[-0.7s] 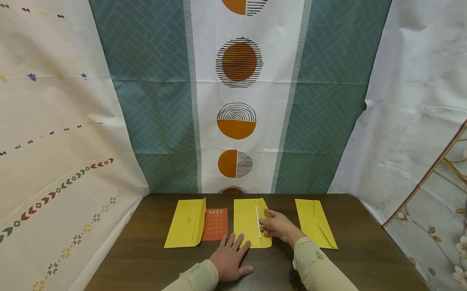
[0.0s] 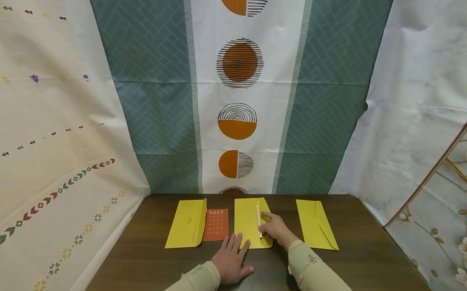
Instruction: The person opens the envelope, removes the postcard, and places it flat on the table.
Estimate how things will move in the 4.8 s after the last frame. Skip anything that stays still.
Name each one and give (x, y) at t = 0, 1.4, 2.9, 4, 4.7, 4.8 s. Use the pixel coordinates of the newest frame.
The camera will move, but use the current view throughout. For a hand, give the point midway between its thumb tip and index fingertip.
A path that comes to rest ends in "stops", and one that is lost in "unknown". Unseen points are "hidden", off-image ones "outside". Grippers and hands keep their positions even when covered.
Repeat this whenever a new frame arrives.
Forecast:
right hand: (259, 222) (259, 225) (266, 225) (267, 224) stops

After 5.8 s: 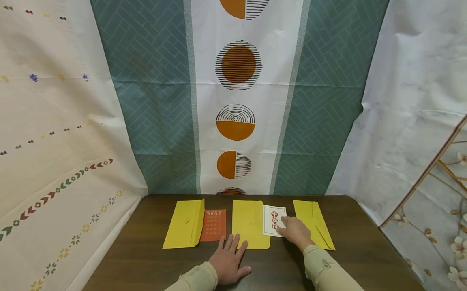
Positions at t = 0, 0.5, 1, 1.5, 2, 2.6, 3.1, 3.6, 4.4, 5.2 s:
right hand: (278, 225) (281, 226) (283, 226) (279, 228) (292, 223) (324, 226) (323, 228) (320, 228) (319, 230) (324, 230)

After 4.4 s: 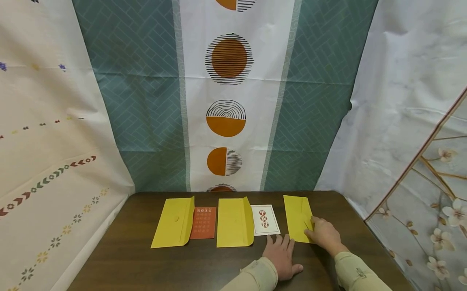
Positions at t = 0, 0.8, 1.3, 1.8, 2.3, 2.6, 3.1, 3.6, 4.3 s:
right hand: (308, 226) (313, 225) (317, 225) (335, 231) (336, 231) (335, 230) (335, 230) (325, 214) (313, 217)

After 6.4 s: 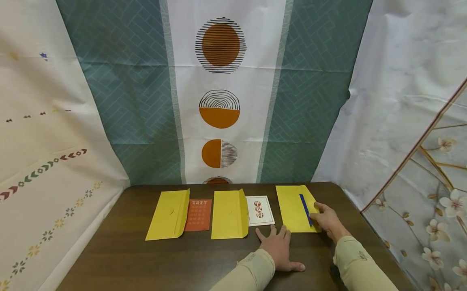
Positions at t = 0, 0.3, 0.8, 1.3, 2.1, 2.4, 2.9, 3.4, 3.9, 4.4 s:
blue postcard with white lettering: (306, 209) (306, 209) (308, 209) (308, 209) (309, 210) (310, 210) (316, 211) (329, 212) (330, 211) hidden
right hand: (311, 209) (309, 210) (312, 211) (306, 215) (309, 215) (311, 216) (322, 217) (335, 219) (336, 219) unknown

